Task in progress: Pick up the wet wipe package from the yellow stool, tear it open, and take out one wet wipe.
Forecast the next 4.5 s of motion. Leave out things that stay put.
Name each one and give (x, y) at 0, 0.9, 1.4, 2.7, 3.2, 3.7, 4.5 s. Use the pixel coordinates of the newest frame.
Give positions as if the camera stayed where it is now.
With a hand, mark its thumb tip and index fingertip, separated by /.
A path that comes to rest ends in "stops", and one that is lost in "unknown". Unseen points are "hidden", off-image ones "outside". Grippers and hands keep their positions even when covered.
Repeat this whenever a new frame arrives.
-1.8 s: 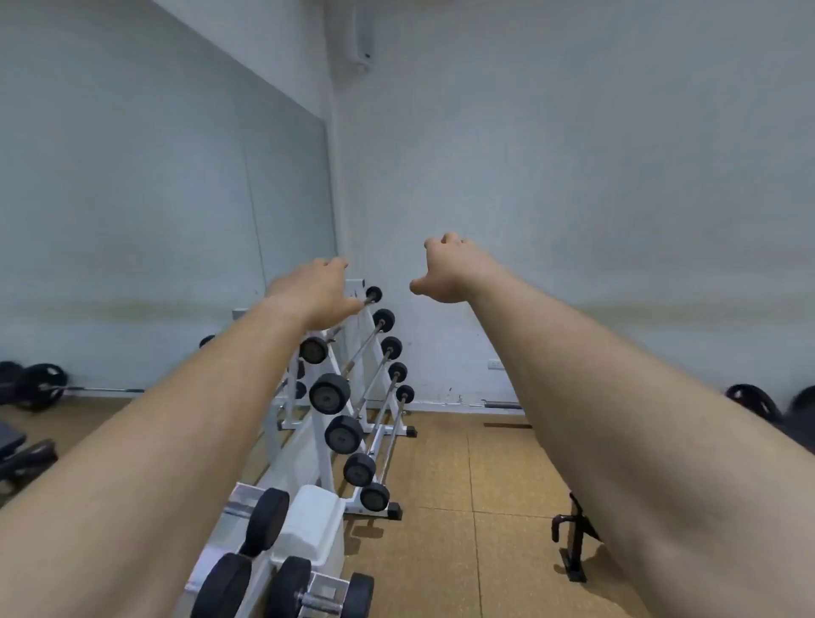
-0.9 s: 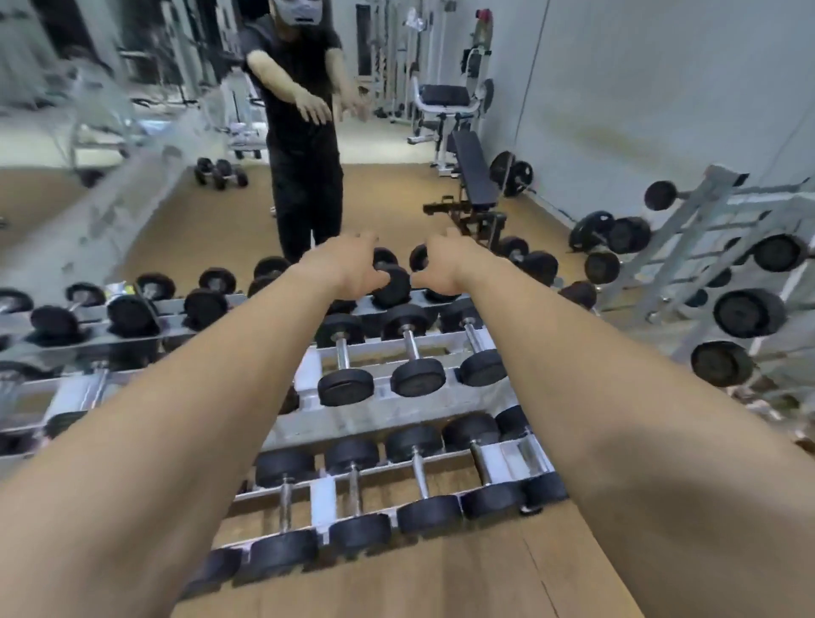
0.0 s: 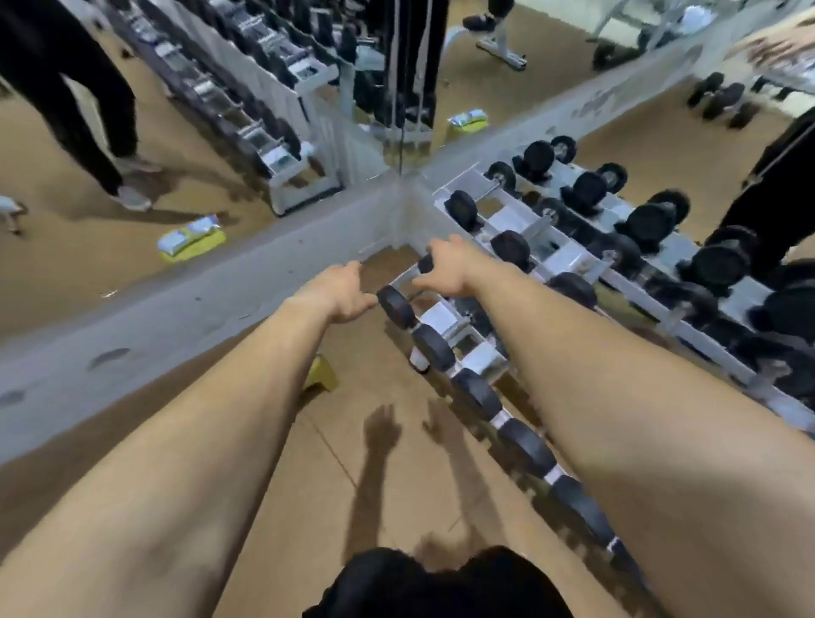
silver and blue wet wipe package: hidden (286, 308) (305, 348) (302, 350) (299, 353) stops
left hand: (376, 295)/(354, 268) (275, 318)/(264, 322) (305, 353)/(302, 352) (289, 352)/(288, 357) (286, 359)/(284, 362) stops
right hand: (415, 280)/(434, 256) (304, 298)/(307, 300) (314, 342)/(312, 343) (310, 347)/(308, 340) (307, 347)/(306, 342) (295, 352)/(294, 352) (302, 350)/(299, 350)

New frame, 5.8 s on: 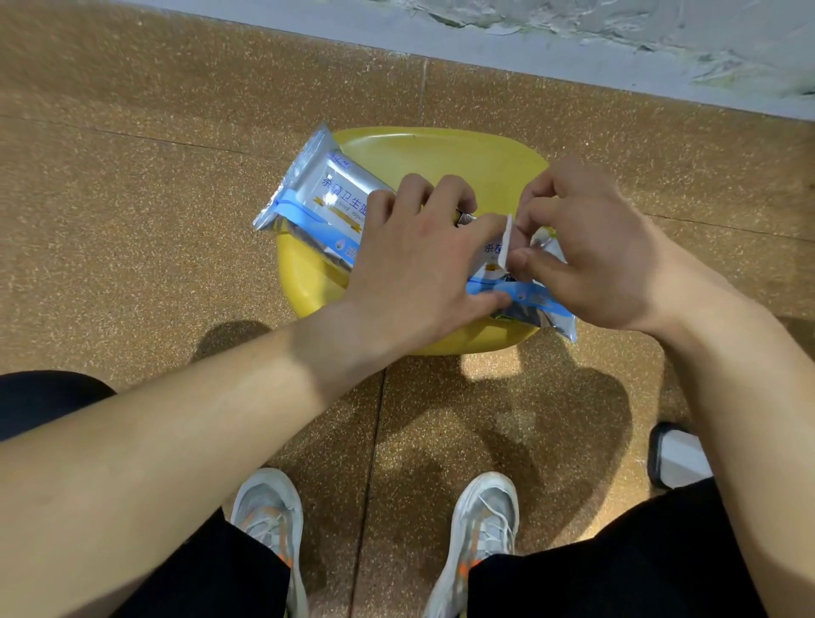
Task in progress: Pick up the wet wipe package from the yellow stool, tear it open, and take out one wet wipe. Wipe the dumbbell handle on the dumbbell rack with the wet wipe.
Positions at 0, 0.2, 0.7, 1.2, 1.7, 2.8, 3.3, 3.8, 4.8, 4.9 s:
silver and blue wet wipe package: (512, 278) (516, 273) (516, 269) (520, 267) (512, 266) stops
white wet wipe: (507, 242) (524, 247) (607, 197) (628, 229) (627, 304) (643, 304) (657, 483) hidden hidden hidden
left hand: (513, 291)/(491, 232) (510, 287)/(492, 225) (509, 288)/(491, 222) (514, 300)/(507, 237) (510, 344)/(521, 261) (544, 339)/(574, 251) (636, 491)/(638, 461) unknown
right hand: (508, 255)/(519, 258) (524, 237)/(526, 242) (620, 112)/(641, 125) (613, 139)/(601, 126) (543, 245)/(568, 274) (629, 205)/(633, 226) (692, 468)/(655, 386) unknown

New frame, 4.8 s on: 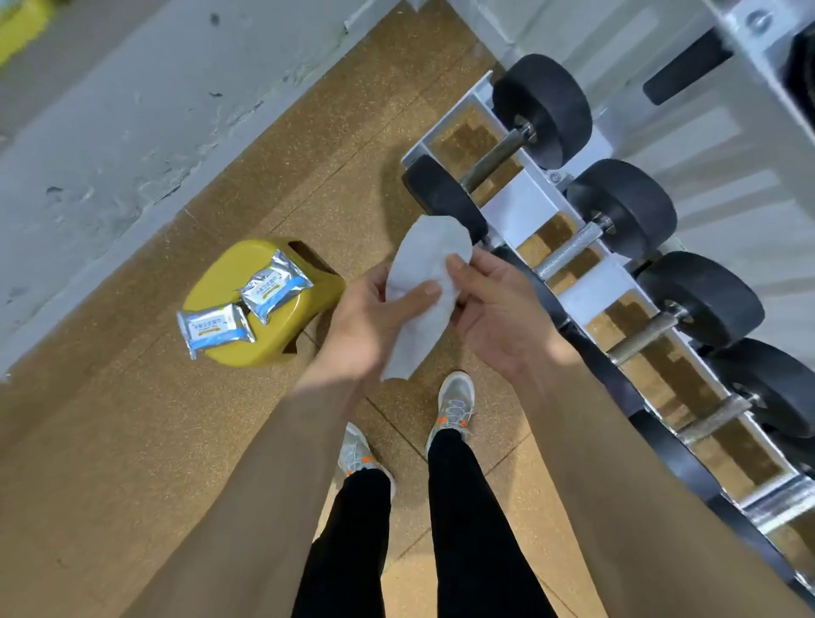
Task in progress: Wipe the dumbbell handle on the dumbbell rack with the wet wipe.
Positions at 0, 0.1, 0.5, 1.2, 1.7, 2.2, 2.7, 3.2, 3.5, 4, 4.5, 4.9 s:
white wet wipe: (424, 293) (447, 280) (648, 246) outside outside hidden hidden hidden hidden hidden outside hidden
left hand: (435, 290)/(431, 277) (465, 282)/(457, 262) (706, 243)/(650, 242) outside unknown
right hand: (446, 263)/(429, 254) (474, 249)/(448, 243) (701, 187)/(673, 161) unknown

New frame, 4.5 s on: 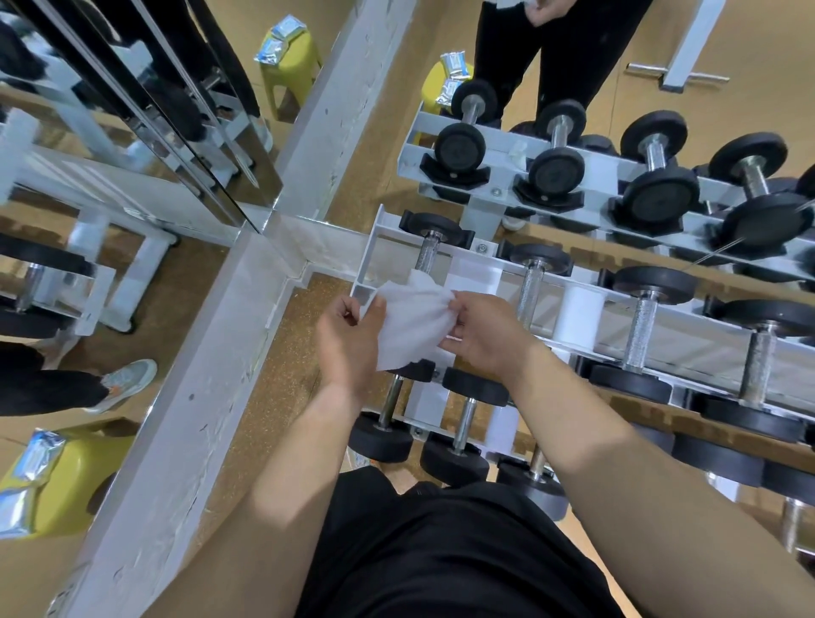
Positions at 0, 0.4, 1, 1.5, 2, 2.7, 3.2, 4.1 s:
white wet wipe: (413, 322) (440, 336) (435, 321) (439, 324) (430, 312) (427, 261) (431, 267) (420, 265)
left hand: (378, 299)/(359, 326) (414, 323)/(432, 330) (411, 299)/(411, 279) (413, 314)/(426, 304) (384, 267)/(396, 293) (404, 238)/(408, 248) (395, 233)/(396, 241) (385, 255)/(393, 263)
right hand: (448, 314)/(440, 306) (447, 289)/(446, 292) (438, 289)/(440, 292) (453, 284)/(445, 293) (456, 270)/(445, 312) (439, 275)/(439, 269) (466, 275)/(467, 273) (409, 236)/(408, 246)

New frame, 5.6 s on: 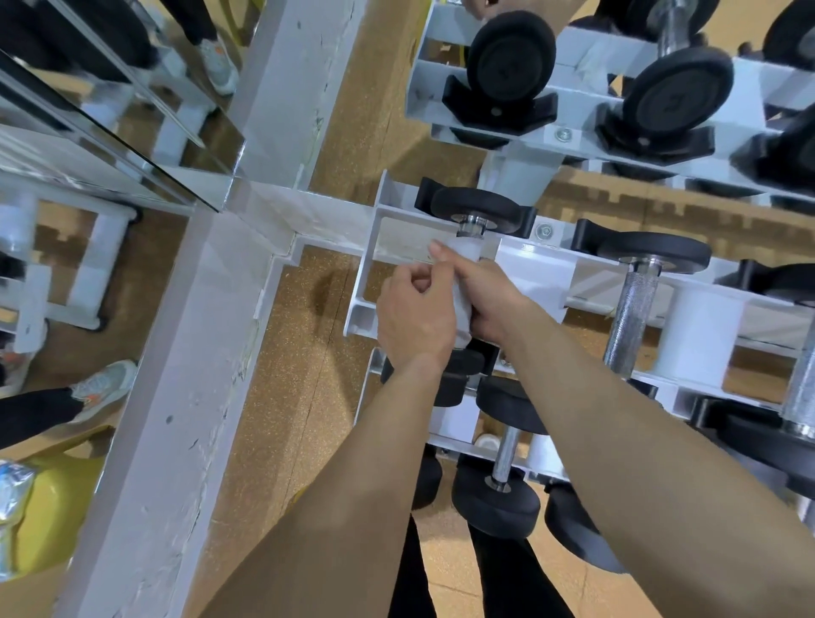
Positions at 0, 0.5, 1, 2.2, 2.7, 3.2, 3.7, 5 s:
white wet wipe: (462, 287) (442, 286) (434, 268) (476, 269) (475, 269) (460, 283) (444, 294) (449, 293)
left hand: (441, 249)/(439, 272) (417, 253)/(417, 259) (373, 224)/(375, 228) (501, 247)/(496, 257) (500, 246)/(485, 249) (478, 308)/(463, 296) (451, 263)/(458, 292) (432, 244)/(462, 292)
right hand: (425, 246)/(423, 270) (486, 289)/(471, 278) (463, 300)/(467, 272) (494, 314)/(497, 298) (499, 308)/(496, 296) (501, 308)/(498, 298) (503, 306)/(496, 294) (500, 305)/(490, 294)

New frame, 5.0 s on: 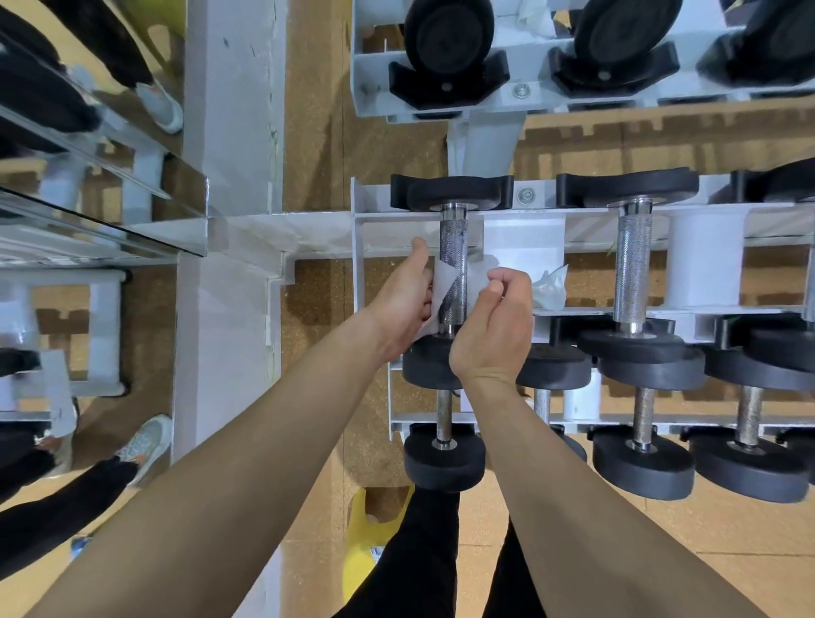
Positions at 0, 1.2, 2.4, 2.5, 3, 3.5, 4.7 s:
white wet wipe: (448, 285) (496, 258) (477, 271) (457, 262) (491, 240) (464, 254) (555, 315)
small black dumbbell with chrome handle: (452, 266) (464, 247) (451, 253) (454, 252) (455, 254) (466, 263) (496, 262)
left hand: (419, 242)/(461, 280) (419, 213)/(474, 243) (419, 218)/(470, 251) (424, 209)/(467, 258) (406, 192)/(475, 222) (452, 196)/(483, 240) (556, 303)/(553, 283)
right hand: (502, 284)/(488, 276) (500, 287)/(477, 309) (471, 297)/(474, 316) (480, 299)/(471, 319) (480, 307)/(456, 326) (475, 340)/(455, 340) (606, 293)/(559, 329)

